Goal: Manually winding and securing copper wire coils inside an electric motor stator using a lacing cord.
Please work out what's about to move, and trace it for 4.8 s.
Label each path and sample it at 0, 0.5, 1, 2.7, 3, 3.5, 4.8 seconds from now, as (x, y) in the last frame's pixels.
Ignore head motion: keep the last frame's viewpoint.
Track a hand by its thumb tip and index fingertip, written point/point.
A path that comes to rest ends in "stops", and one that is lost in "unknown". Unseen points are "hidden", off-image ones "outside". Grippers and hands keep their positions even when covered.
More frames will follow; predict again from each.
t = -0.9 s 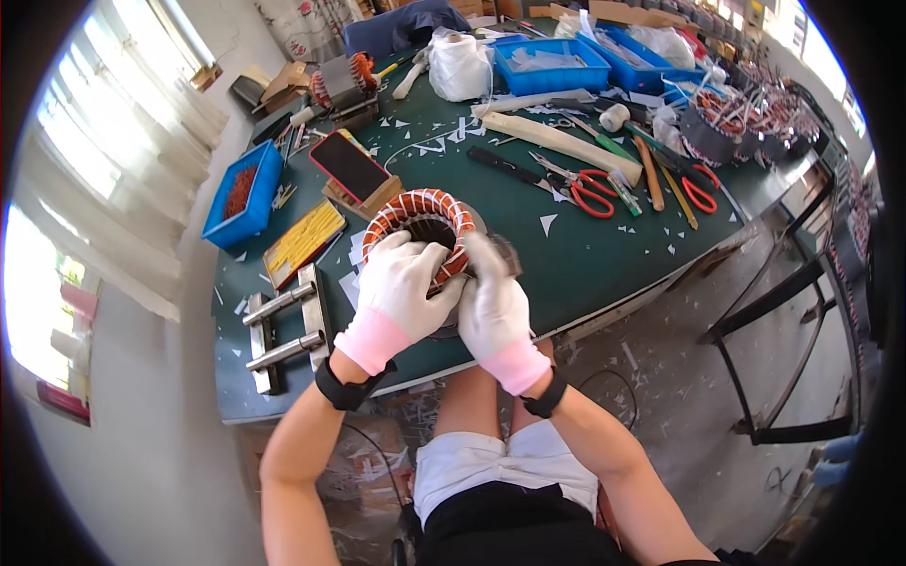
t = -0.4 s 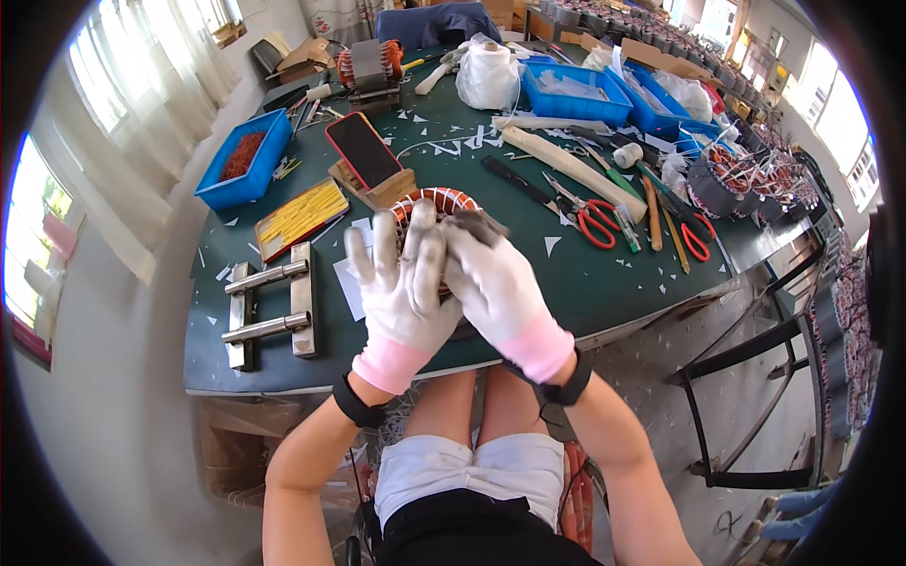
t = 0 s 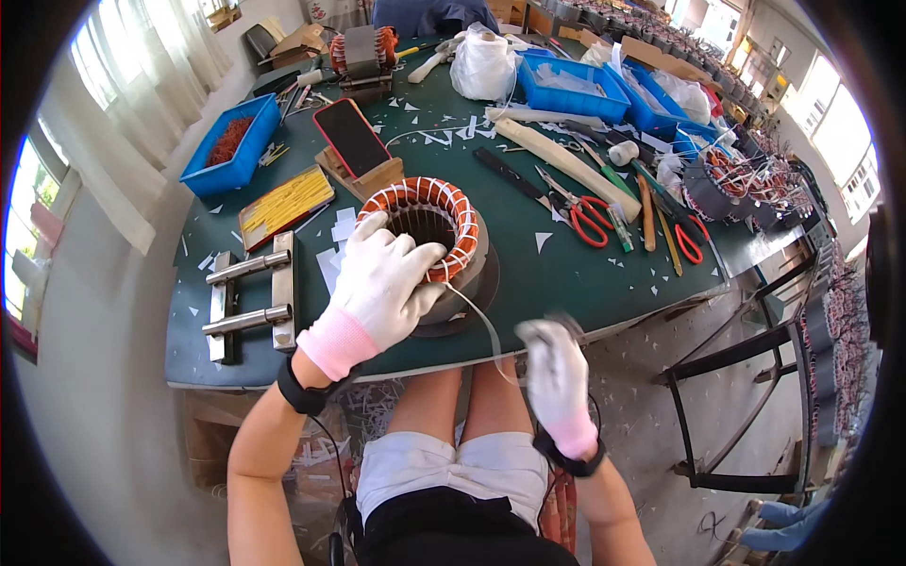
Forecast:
white lacing cord: (481, 317) (447, 262) (484, 288) (464, 296) (479, 304) (468, 297) (476, 312)
metal lacing hook tool: (561, 325) (480, 238) (504, 245) (508, 256) (522, 257) (501, 262) (544, 262)
left hand: (430, 285)/(433, 260) (439, 289)/(435, 252) (451, 292)/(442, 263) (441, 289)/(436, 264) (441, 289)/(440, 266) (446, 285)/(439, 264) (431, 288)/(434, 267)
right hand: (535, 340)/(525, 327) (458, 274)/(435, 278) (514, 224)/(496, 245) (491, 277)/(495, 259) (517, 274)/(514, 256) (494, 270)/(497, 239) (516, 283)/(512, 269)

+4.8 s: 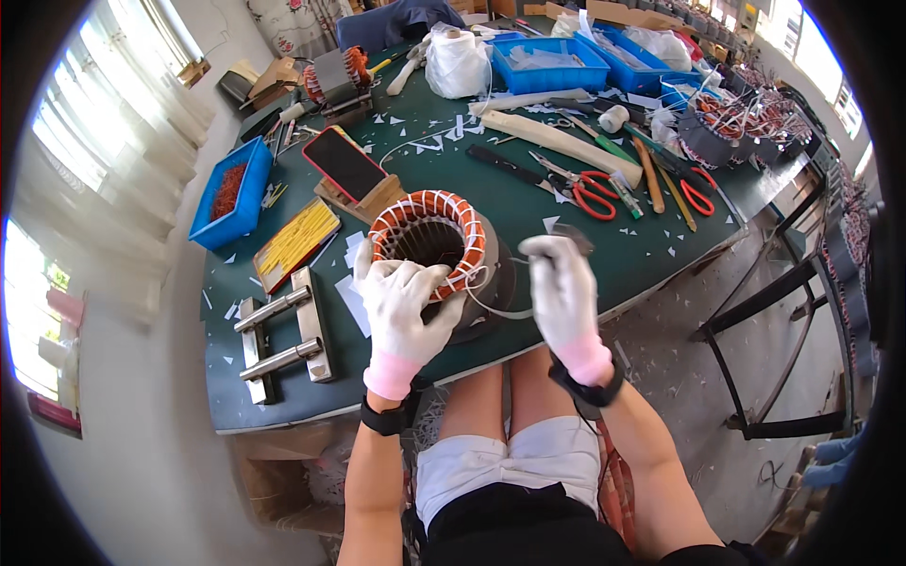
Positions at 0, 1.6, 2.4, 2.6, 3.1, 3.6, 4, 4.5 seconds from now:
white lacing cord: (495, 311) (468, 314) (495, 328) (507, 334) (521, 347) (534, 338) (533, 340) (501, 335)
metal lacing hook tool: (552, 249) (499, 337) (549, 417) (581, 428) (613, 424) (612, 420) (584, 405) (726, 400)
left hand: (448, 296)/(446, 276) (441, 289)/(437, 255) (540, 360)/(553, 375) (540, 353)/(553, 368) (587, 413)/(590, 396) (579, 417)/(581, 411) (527, 424)/(535, 421) (551, 395)/(567, 367)
right hand: (529, 275)/(522, 262) (472, 370)/(475, 348) (552, 414)/(541, 418) (586, 439)/(572, 443) (607, 433)/(600, 422) (602, 429)/(607, 412) (576, 418)/(578, 408) (724, 389)/(716, 398)

